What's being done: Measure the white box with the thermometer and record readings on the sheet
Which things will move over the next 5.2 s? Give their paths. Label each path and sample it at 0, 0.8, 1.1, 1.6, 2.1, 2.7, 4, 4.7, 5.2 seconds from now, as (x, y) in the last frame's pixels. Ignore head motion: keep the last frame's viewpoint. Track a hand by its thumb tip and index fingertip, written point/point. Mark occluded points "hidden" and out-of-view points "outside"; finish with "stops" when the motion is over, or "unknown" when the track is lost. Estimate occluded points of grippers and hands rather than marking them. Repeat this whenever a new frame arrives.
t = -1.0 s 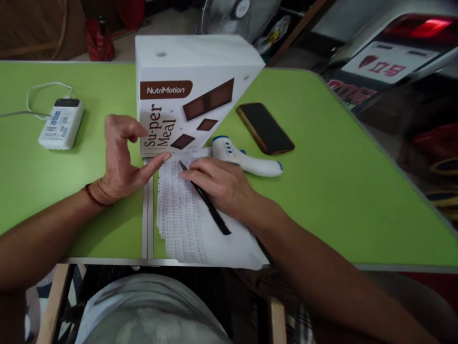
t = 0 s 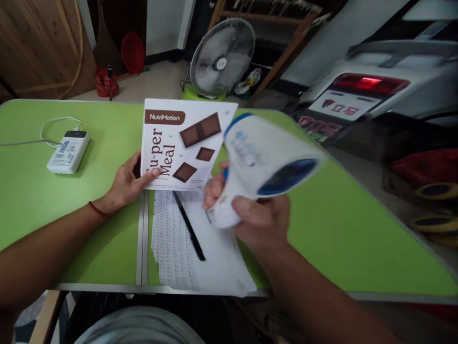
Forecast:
white NutriMotion Super Meal box: (183, 145) (181, 144) (182, 144) (182, 145) (182, 145) (178, 137) stops
white and blue infrared thermometer: (218, 181) (201, 173) (200, 173) (199, 174) (197, 175) (218, 186) stops
black pen: (189, 226) (189, 226) (189, 226) (189, 226) (189, 226) (189, 226) (193, 202) (221, 201) (214, 200)
left hand: (161, 170)/(158, 154) (163, 173)/(158, 159) (163, 175)/(159, 163) (163, 176)/(158, 164) (164, 177)/(157, 163) (156, 170)/(144, 145) (152, 171)/(138, 141) (172, 203)/(169, 193) (166, 208)/(164, 196)

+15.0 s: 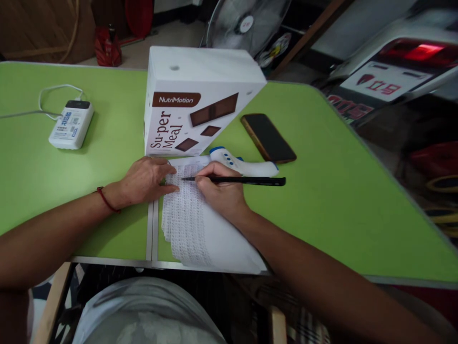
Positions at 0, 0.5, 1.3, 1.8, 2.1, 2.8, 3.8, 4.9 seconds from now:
black pen: (235, 179) (233, 181) (231, 182) (233, 181) (234, 181) (231, 183) (234, 183) (211, 216)
left hand: (175, 188)/(172, 176) (175, 190)/(173, 176) (176, 192)/(173, 178) (176, 193)/(173, 178) (176, 193)/(173, 178) (176, 193)/(173, 178) (176, 193)/(173, 178) (168, 149)/(152, 105)
right hand: (200, 178)/(201, 183) (197, 181)/(197, 184) (197, 182)/(197, 184) (199, 181)/(198, 185) (200, 182)/(200, 186) (196, 183)/(196, 187) (198, 183)/(199, 187) (234, 174)/(223, 157)

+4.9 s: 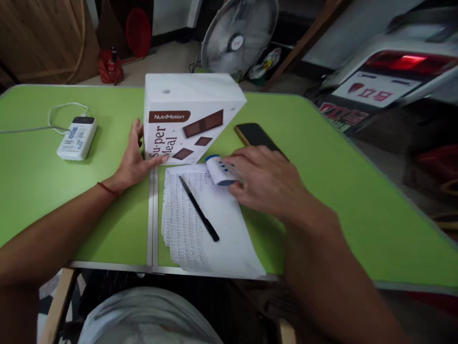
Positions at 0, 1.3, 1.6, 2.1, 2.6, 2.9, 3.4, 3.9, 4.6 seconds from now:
white NutriMotion Super Meal box: (188, 121) (198, 133) (199, 134) (201, 134) (201, 131) (186, 115) (188, 121) stops
white and blue infrared thermometer: (226, 173) (222, 160) (221, 161) (221, 162) (224, 163) (228, 175) (229, 173) (238, 172) (238, 172)
black pen: (200, 209) (200, 209) (200, 209) (200, 209) (200, 209) (200, 209) (200, 209) (217, 192) (236, 191)
left hand: (167, 159)/(150, 120) (177, 165)/(172, 152) (178, 166)/(173, 151) (178, 167)/(172, 153) (175, 162)/(167, 146) (166, 152)/(150, 130) (165, 155)/(155, 133) (178, 177)/(173, 161) (186, 209)/(181, 183)
right hand: (230, 181)/(218, 165) (207, 178)/(204, 177) (210, 180)/(203, 180) (211, 179)/(203, 181) (208, 184)/(208, 174) (229, 189)/(220, 172) (232, 179)/(221, 164) (211, 177)/(201, 168) (198, 182)/(197, 177)

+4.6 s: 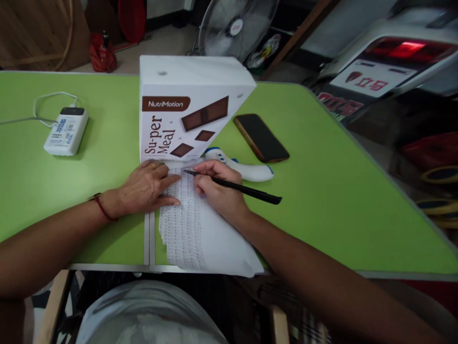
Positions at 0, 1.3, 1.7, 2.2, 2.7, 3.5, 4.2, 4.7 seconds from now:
left hand: (183, 206)/(178, 179) (177, 196)/(176, 181) stops

